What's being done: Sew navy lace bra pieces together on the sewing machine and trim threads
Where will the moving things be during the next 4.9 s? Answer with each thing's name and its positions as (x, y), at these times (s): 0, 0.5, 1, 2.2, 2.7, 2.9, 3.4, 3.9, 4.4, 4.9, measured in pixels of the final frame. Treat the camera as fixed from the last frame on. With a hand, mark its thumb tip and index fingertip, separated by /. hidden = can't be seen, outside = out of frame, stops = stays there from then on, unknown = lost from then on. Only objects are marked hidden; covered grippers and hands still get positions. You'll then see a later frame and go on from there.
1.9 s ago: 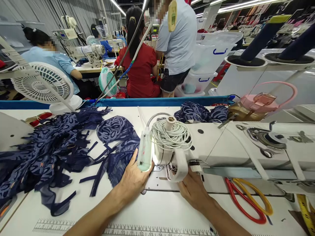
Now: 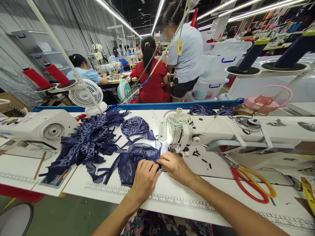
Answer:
navy lace bra: (136, 160) (136, 160) (136, 160) (134, 168) (127, 169) (118, 182) (148, 172) (154, 161) stops
left hand: (158, 171)/(159, 168) (157, 172)/(158, 168) (158, 172)/(158, 166) (128, 168)/(132, 168) (120, 170)/(124, 170) (108, 170)/(114, 171) (164, 154)/(165, 157) (168, 166)/(171, 160) (169, 162)/(172, 158) (167, 161)/(171, 157)
right hand: (164, 160)/(159, 163) (165, 163)/(166, 167) (165, 163)/(166, 168) (141, 174)/(142, 174) (133, 169)/(135, 170) (119, 185)/(125, 184) (166, 171)/(170, 174) (173, 168)/(169, 163) (175, 165)/(170, 158) (175, 167)/(171, 161)

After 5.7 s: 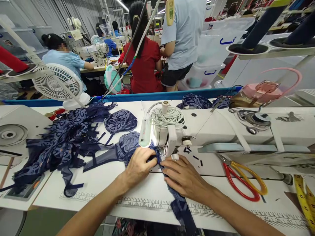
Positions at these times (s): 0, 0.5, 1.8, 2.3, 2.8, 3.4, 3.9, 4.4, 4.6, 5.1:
navy lace bra: (144, 156) (145, 154) (144, 149) (145, 151) (145, 149) (146, 149) (145, 149) (144, 148) (144, 149) (139, 146)
left hand: (152, 159)/(156, 161) (154, 163)/(161, 161) (153, 157)/(158, 156) (150, 160)/(158, 160) (152, 164)/(160, 161) (147, 158)/(159, 155) (149, 159)/(159, 158) (150, 156)/(157, 155) (150, 157)/(159, 154) (140, 155)/(149, 156)
right hand: (167, 176)/(164, 174) (167, 180)/(161, 173) (179, 175)/(161, 171) (178, 179)/(163, 180) (178, 179)/(165, 182) (181, 173)/(177, 184) (177, 177)/(160, 174) (177, 171)/(162, 166) (165, 165)/(167, 166) (165, 173)/(164, 173)

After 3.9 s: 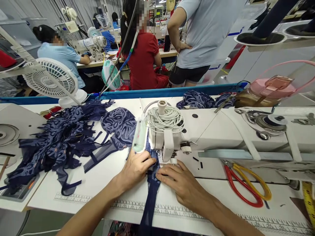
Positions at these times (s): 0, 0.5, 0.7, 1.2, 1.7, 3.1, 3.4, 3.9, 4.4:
navy lace bra: (142, 149) (141, 148) (141, 149) (135, 147) (138, 147) (131, 143) stops
left hand: (145, 160)/(156, 160) (147, 157)/(155, 156) (147, 158)/(157, 155) (136, 157)/(146, 157) (146, 162)/(153, 161) unknown
right hand: (175, 180)/(157, 177) (175, 173)/(159, 168) (162, 167)/(165, 168) (161, 177)/(161, 176) (172, 178)/(154, 173) (174, 178)/(157, 167) (172, 179)/(155, 171) (168, 179)/(153, 170) (165, 178)/(155, 169)

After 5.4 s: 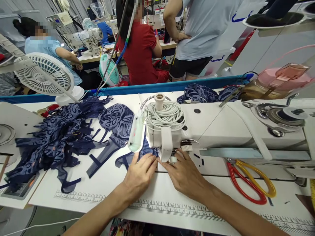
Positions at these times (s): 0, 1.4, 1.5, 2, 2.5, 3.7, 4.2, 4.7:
navy lace bra: (127, 142) (124, 136) (123, 142) (95, 186) (130, 182) (132, 161) (126, 198) (123, 214)
left hand: (150, 166)/(159, 161) (126, 154)/(136, 152) (122, 166)/(134, 164) (61, 194)/(70, 189) (143, 149)/(142, 145) (152, 150)/(152, 141) (138, 174)/(136, 155) (141, 220)/(148, 206)
right hand: (171, 165)/(160, 163) (166, 165)/(154, 159) (157, 169)/(140, 162) (113, 198)/(111, 201) (154, 179)/(149, 173) (160, 175)/(153, 167) (151, 173)/(149, 171) (103, 159)/(92, 152)

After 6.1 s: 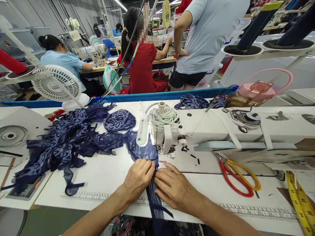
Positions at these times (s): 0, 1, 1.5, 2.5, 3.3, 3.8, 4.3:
navy lace bra: (137, 148) (134, 141) (131, 140) (112, 194) (149, 190) (147, 184) (150, 186)
left hand: (151, 169)/(156, 164) (148, 159)/(157, 152) (150, 157)/(156, 149) (110, 207)/(110, 196) (132, 168)/(131, 168) (128, 165)/(127, 166) (129, 170)/(127, 169)
right hand: (157, 188)/(153, 182) (161, 167)/(156, 165) (161, 168)/(157, 167) (156, 183)/(146, 177) (179, 181)/(177, 178) (174, 176)/(172, 176) (176, 174)/(175, 173)

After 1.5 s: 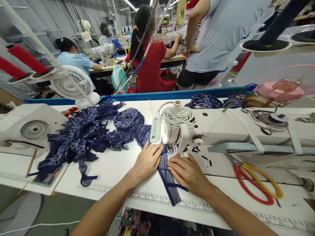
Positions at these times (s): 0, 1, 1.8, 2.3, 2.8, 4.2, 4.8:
navy lace bra: (142, 138) (126, 187) (159, 187) (157, 182) (161, 184) (165, 171) (164, 172)
left hand: (160, 156)/(166, 147) (125, 199)/(124, 189) (143, 165)/(142, 165) (138, 161)/(137, 163) (139, 166)/(138, 165) (168, 193)/(166, 174) (176, 205)/(172, 179)
right hand: (172, 166)/(168, 166) (168, 181)/(158, 174) (191, 181)/(188, 178) (185, 176)/(184, 175) (187, 174)/(186, 172) (176, 172)/(170, 167) (164, 164)/(163, 163)

